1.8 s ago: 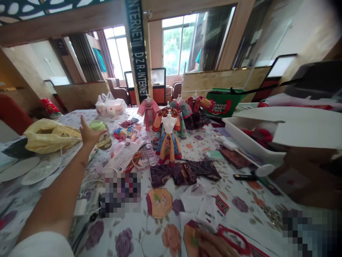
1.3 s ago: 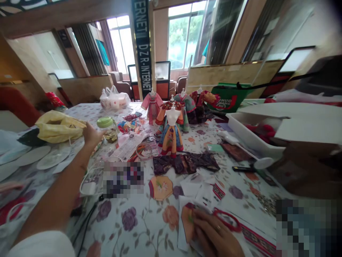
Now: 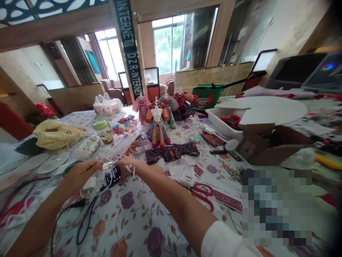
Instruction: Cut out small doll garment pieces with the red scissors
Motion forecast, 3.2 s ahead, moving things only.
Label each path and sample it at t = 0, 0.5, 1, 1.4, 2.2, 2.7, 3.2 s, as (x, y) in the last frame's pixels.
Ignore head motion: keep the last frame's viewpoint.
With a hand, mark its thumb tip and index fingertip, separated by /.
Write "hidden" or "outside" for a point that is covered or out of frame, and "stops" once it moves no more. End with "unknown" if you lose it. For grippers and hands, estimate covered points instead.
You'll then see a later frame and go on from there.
black smartphone: (113, 175) (126, 166) (175, 177) (174, 177) (172, 180) (169, 184) (168, 188)
white charging cable: (100, 167) (112, 163) (115, 167) (112, 168) (109, 169) (107, 174) (102, 181)
left hand: (103, 165)/(102, 171) (113, 159)/(115, 161) (147, 179)/(150, 179) (144, 180)/(148, 178) (142, 184)/(147, 181) (145, 184)/(147, 181) (145, 189)/(147, 184)
right hand: (120, 184)/(117, 167) (132, 174)/(130, 157) (177, 190)/(172, 164) (177, 190)/(171, 165) (176, 194)/(168, 168) (173, 201)/(161, 170) (173, 203)/(161, 174)

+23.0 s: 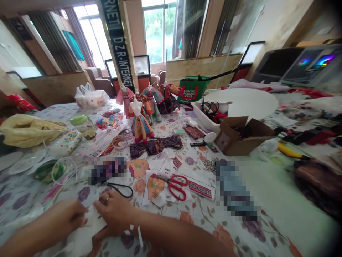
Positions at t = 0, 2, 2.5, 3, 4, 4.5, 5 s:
black smartphone: (109, 170) (109, 170) (109, 170) (112, 168) (95, 169) stops
white power strip: (85, 230) hidden (32, 215) (32, 215) (32, 215) (32, 215) hidden
black wrist strap: (120, 189) (120, 189) (120, 189) (120, 189) (105, 200) (78, 204) (78, 204)
right hand: (88, 252)/(95, 209) (170, 207)/(165, 196) (192, 210)/(186, 205) (189, 205)/(184, 203) (189, 204)/(184, 205) (186, 196)/(180, 193) (174, 189)/(175, 183)

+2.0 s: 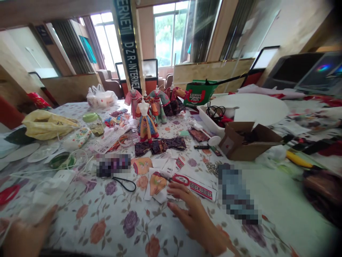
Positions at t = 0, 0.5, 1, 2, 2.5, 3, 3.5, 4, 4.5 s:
black smartphone: (114, 165) (114, 165) (118, 163) (103, 162) stops
black wrist strap: (125, 183) (125, 183) (125, 183) (112, 191) (89, 189) stops
red scissors: (177, 181) (177, 181) (177, 181) (177, 181) (177, 181) (174, 182) (176, 182) (187, 176) (194, 174)
white fabric sheet with printed garment pieces: (159, 184) (159, 184) (159, 184) (159, 184) (159, 184) (158, 186) (159, 185) (144, 169) (160, 173)
right hand: (172, 201)/(167, 191) (193, 207)/(187, 203) (190, 203)/(185, 201) (190, 202)/(185, 202) (187, 194)/(182, 191) (176, 187)/(177, 182) (178, 187)/(180, 186) (186, 172)/(181, 174) (191, 168)/(185, 174)

